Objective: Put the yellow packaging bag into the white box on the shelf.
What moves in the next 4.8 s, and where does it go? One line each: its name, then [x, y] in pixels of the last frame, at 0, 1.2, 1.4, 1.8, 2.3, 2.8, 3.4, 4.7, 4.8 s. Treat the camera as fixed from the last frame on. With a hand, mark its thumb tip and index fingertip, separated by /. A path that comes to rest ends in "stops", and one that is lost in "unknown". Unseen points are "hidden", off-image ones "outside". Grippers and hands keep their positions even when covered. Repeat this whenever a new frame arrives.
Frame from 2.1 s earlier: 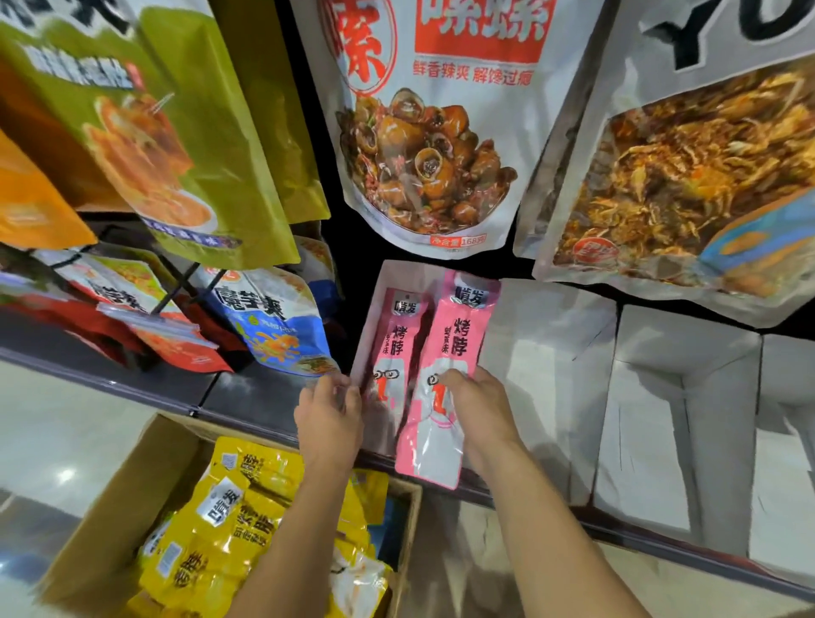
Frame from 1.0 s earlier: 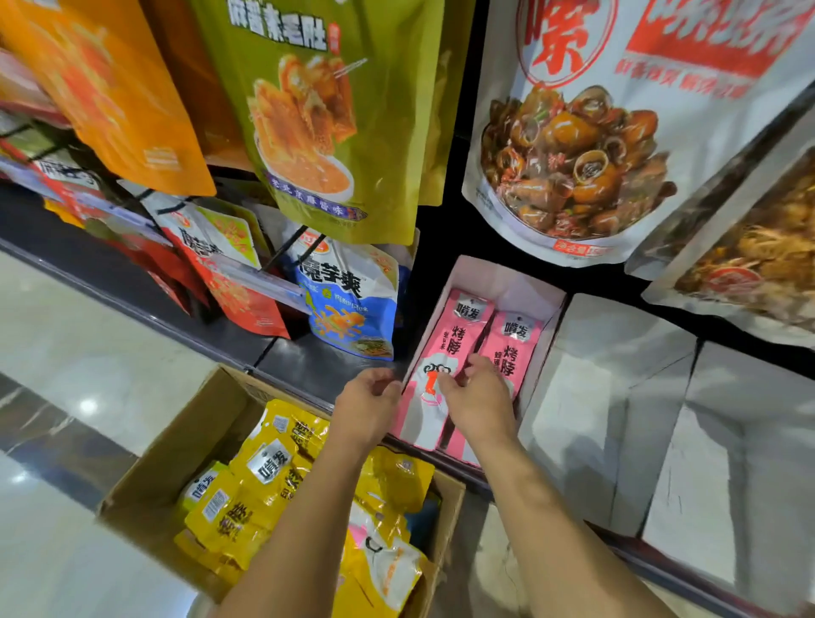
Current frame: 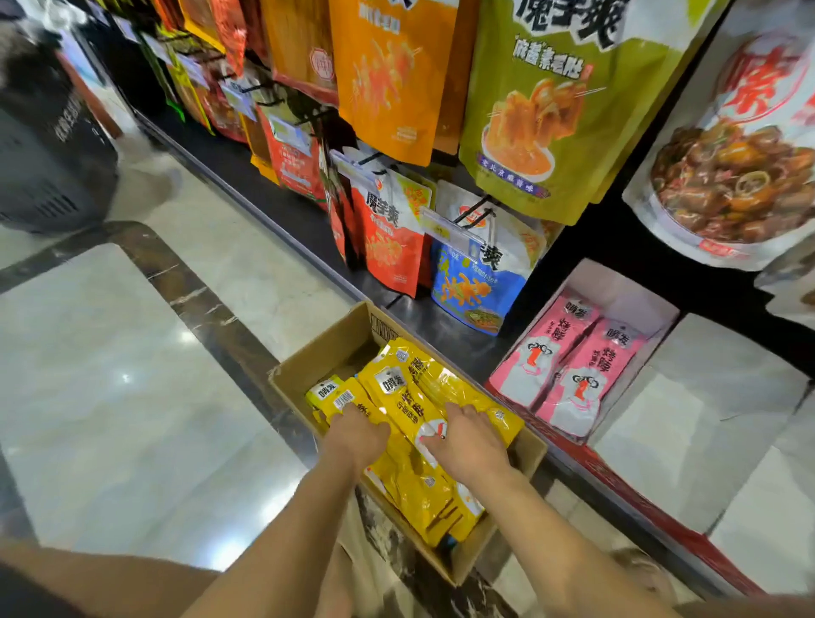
yellow snack packet: [418, 418] [468, 393] [470, 394] [478, 389] [565, 410] [706, 450] [775, 488] [645, 415] [635, 416]
yellow snack packet: [369, 433] [385, 441] [384, 438] [377, 423] [474, 406] [621, 417] [678, 435] [682, 447] [682, 447]
left hand: [383, 423]/[359, 419] [423, 433]/[357, 395] [421, 444]/[348, 408] [404, 384]/[378, 383] [483, 386]/[494, 383] [646, 419]/[646, 410] [688, 437]/[703, 433] [628, 393]/[626, 384] [628, 393]/[629, 384]
right hand: [424, 431]/[447, 406] [463, 405]/[477, 397] [466, 405]/[479, 396] [472, 398]/[485, 390] [559, 408]/[566, 401] [708, 445]/[710, 442] [790, 479]/[788, 485] [661, 407]/[659, 411] [648, 407]/[650, 412]

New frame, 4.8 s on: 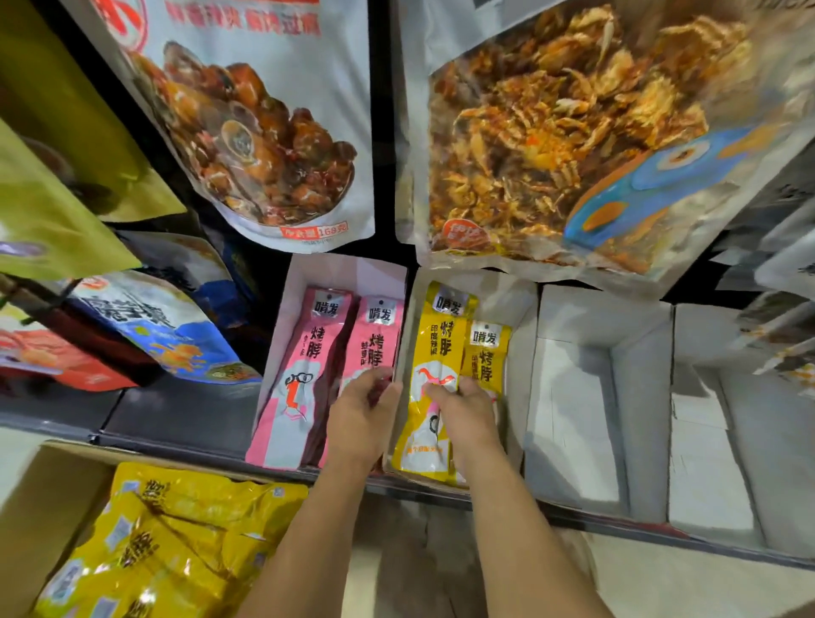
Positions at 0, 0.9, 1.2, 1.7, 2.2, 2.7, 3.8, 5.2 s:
yellow snack packet: hidden hidden hidden hidden [188, 528] [179, 547] [309, 461] [547, 440]
yellow snack packet: hidden hidden hidden hidden hidden [112, 589] [207, 492] [420, 432]
left hand: [396, 383]/[396, 371] [366, 424]/[363, 402] [275, 475]/[252, 437] [112, 612]/[82, 583] outside outside/[68, 601] [231, 470]/[185, 499] [437, 431]/[437, 410]
right hand: [424, 384]/[433, 383] [408, 396]/[436, 369] [309, 452]/[332, 399] [166, 580]/[190, 505] outside/[174, 546] [168, 572]/[185, 507] [288, 454]/[281, 451] [539, 422]/[536, 419]

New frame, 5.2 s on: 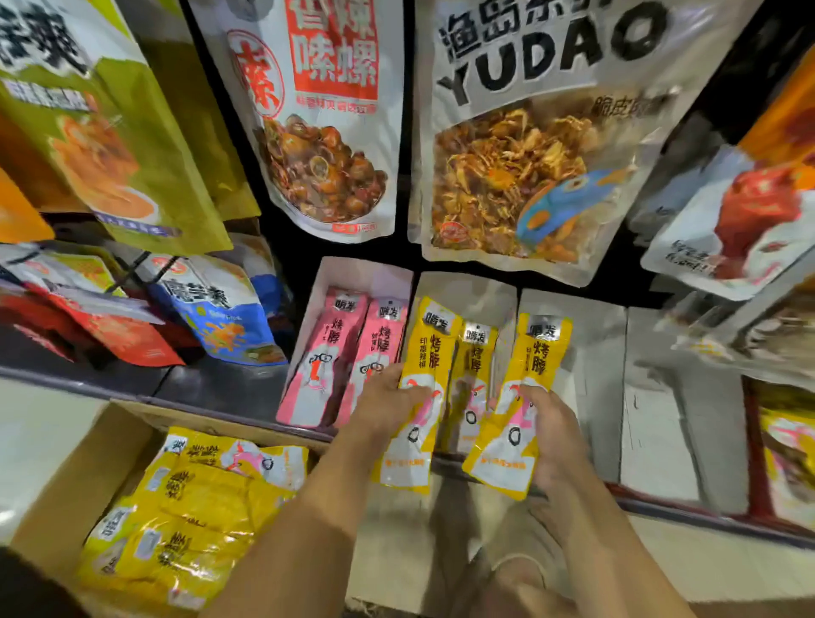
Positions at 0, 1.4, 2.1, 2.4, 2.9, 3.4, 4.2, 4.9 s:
yellow snack packet: [520, 403] [509, 387] [424, 377] [425, 378] [428, 369] stops
yellow snack packet: [420, 395] [474, 380] stops
yellow snack packet: hidden hidden hidden hidden hidden hidden [220, 508] [236, 434]
left hand: [433, 392]/[434, 377] [420, 350]/[410, 329] [403, 353]/[404, 349] [402, 355]/[404, 346] [348, 388]/[340, 381] [163, 517]/[157, 520] [191, 529]/[132, 545] [210, 512]/[148, 501]
right hand: [512, 386]/[510, 384] [502, 378]/[505, 372] [422, 368]/[431, 369] [420, 372]/[430, 379] [376, 377]/[396, 360] [255, 462]/[273, 430] [225, 516]/[234, 463] [237, 465]/[235, 444]

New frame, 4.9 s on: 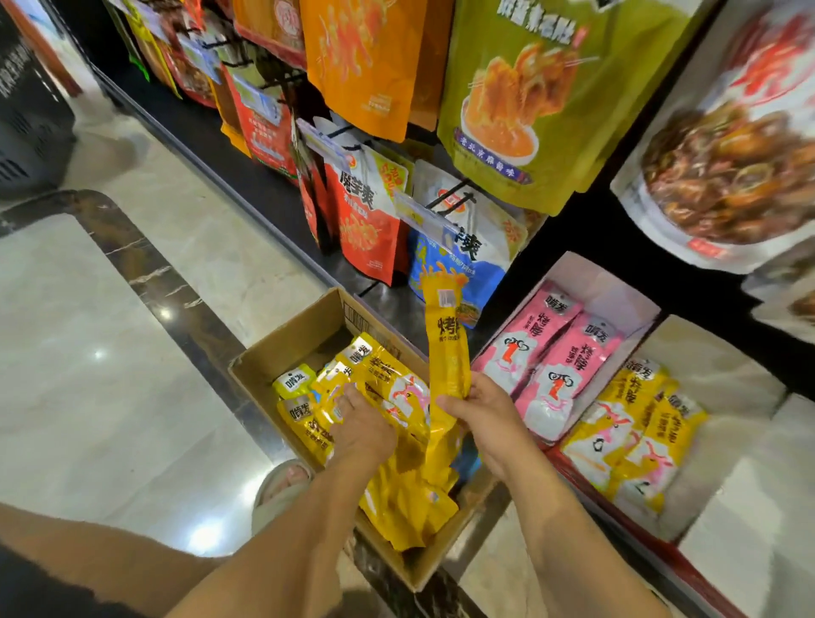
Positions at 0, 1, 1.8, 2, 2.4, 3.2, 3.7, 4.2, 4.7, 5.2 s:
yellow snack packet: [446, 376] [555, 434] [757, 538] [784, 560] [805, 585] [693, 465] [616, 418] stops
yellow snack packet: [350, 408] [475, 425] [623, 452] [643, 448] [661, 456] [668, 446] stops
left hand: [384, 422]/[342, 384] [480, 374]/[494, 364] [644, 422]/[642, 416] [668, 426]/[655, 417] [676, 449]/[657, 429] [612, 385]/[606, 362] [609, 382]/[603, 377] [602, 390]/[594, 373] [485, 393]/[469, 385] [355, 422]/[333, 414]
right hand: [437, 402]/[441, 383] [566, 426]/[552, 400] [753, 519]/[733, 502] [785, 536]/[762, 520] outside/[790, 542] [703, 459]/[701, 442] [629, 409]/[640, 414] [637, 413]/[647, 417] [529, 396]/[550, 378] [405, 411]/[423, 386]

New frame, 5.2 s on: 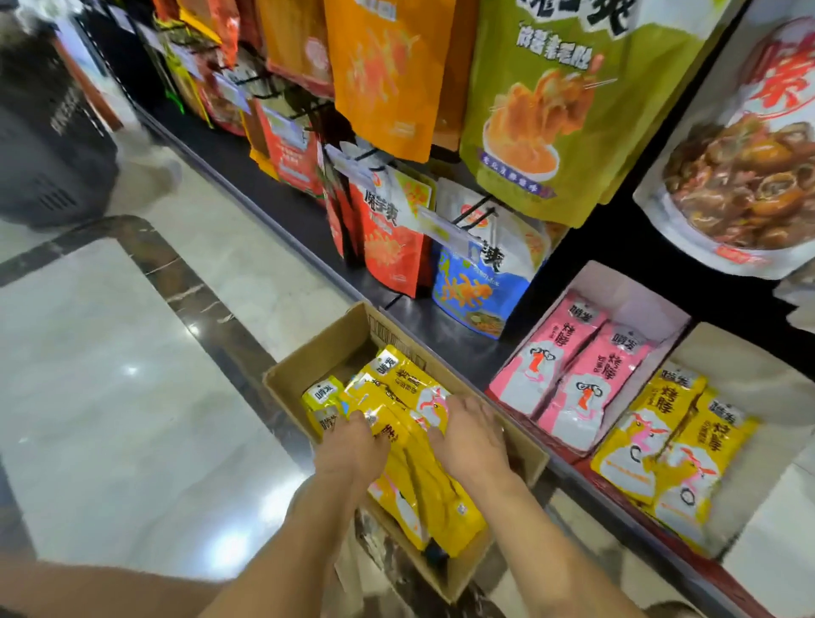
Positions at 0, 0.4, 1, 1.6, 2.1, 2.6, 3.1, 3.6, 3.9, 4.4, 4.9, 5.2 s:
yellow snack packet: [423, 398] [420, 400] [436, 410] [537, 410] [691, 467] [770, 520] [797, 543] [788, 520] [724, 463] [637, 424] [644, 424] [659, 425]
yellow snack packet: [392, 440] [393, 429] [403, 436] [462, 415] [598, 443] [673, 458] [697, 459] [711, 464] [707, 458] stops
left hand: [383, 433]/[361, 425] [412, 424]/[356, 408] [368, 419]/[349, 379] [464, 380]/[463, 381] [624, 418]/[619, 411] [684, 456]/[685, 437] [720, 451]/[693, 423] [730, 447]/[710, 411] [637, 395]/[626, 379] [633, 400]/[636, 399] [617, 402]/[612, 389] [572, 403]/[556, 389]
right hand: [431, 422]/[449, 397] [422, 422]/[447, 395] [434, 431]/[459, 410] [536, 397]/[547, 400] [708, 467]/[706, 471] [789, 515]/[780, 525] outside/[812, 544] outside/[814, 523] [755, 466]/[748, 465] [657, 413]/[661, 423] [659, 420]/[687, 432] [619, 419]/[650, 410]

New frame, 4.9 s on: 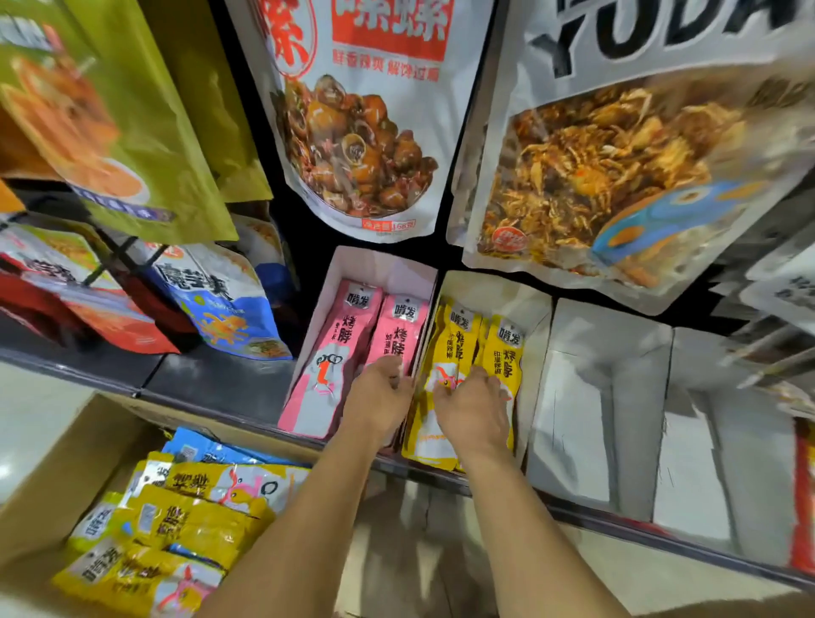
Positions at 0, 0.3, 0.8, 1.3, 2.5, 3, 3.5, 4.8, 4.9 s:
yellow snack packet: [227, 484] [227, 484] [227, 484] [205, 491] [242, 451] [351, 414] [506, 419] [544, 395] [525, 390]
yellow snack packet: [197, 529] [197, 529] [198, 537] [199, 546] [173, 559] [250, 485] [410, 432] [509, 381] [509, 381]
left hand: [403, 380]/[401, 366] [356, 407]/[343, 396] [213, 492]/[191, 469] [166, 546]/[145, 541] [155, 511]/[128, 491] [249, 443]/[247, 442] [420, 418]/[418, 403] [455, 364]/[441, 348] [425, 359]/[415, 349]
right hand: [441, 381]/[471, 376] [399, 403]/[429, 376] [254, 486]/[279, 437] [219, 504]/[232, 455] [244, 473]/[262, 457] [337, 431]/[348, 422] [493, 424]/[495, 422] [531, 392]/[536, 394] [516, 389]/[521, 389]

